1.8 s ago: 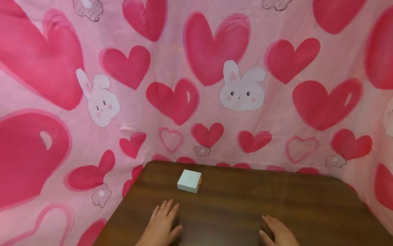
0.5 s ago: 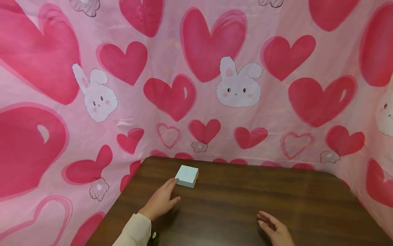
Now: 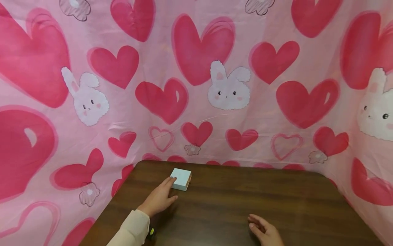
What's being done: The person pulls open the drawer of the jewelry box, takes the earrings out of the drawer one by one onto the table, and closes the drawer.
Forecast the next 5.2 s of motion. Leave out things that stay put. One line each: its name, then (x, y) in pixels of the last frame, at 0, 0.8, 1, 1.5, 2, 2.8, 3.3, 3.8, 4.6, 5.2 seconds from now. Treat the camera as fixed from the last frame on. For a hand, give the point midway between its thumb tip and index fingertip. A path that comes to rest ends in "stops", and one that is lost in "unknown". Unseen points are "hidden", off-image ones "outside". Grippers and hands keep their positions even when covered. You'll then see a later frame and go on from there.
left hand: (176, 189) (179, 186) (182, 187) (183, 185) (183, 184) (179, 179) (179, 182) (179, 181) (178, 183) (177, 187)
right hand: (250, 223) (250, 222) (251, 221) (250, 221) (249, 217) (246, 215) (248, 211) (250, 214) stops

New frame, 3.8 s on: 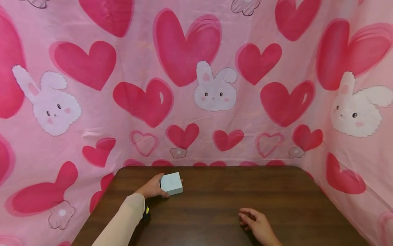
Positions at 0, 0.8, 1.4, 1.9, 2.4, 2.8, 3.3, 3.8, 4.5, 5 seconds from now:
small pale blue jewelry box: (171, 184) (172, 186) (172, 189) (172, 191) (172, 193) (175, 195) (175, 197) (177, 200) (179, 202) (181, 203)
left hand: (167, 187) (165, 190) (165, 193) (164, 195) (165, 197) (167, 199) (167, 201) (168, 203) (170, 206) (172, 206)

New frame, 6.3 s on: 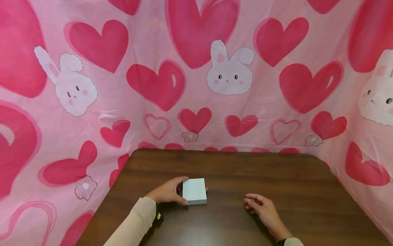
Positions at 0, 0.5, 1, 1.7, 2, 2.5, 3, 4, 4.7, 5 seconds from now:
small pale blue jewelry box: (195, 191) (196, 194) (200, 197) (203, 201) (205, 202) (206, 203) stops
left hand: (188, 192) (189, 194) (193, 197) (197, 201) (198, 203) (200, 203) (200, 203) stops
right hand: (248, 200) (246, 201) (246, 200) (244, 204) (243, 204) (241, 204) (239, 203) (236, 203) (235, 203) (231, 204)

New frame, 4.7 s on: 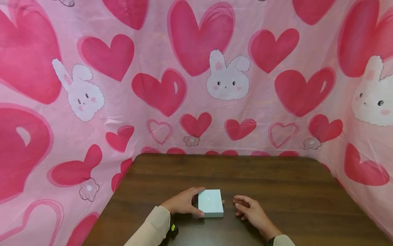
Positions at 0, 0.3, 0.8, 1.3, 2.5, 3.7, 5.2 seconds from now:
right hand: (235, 203) (232, 204) (228, 204) (225, 201) (221, 202) (223, 204) (226, 203)

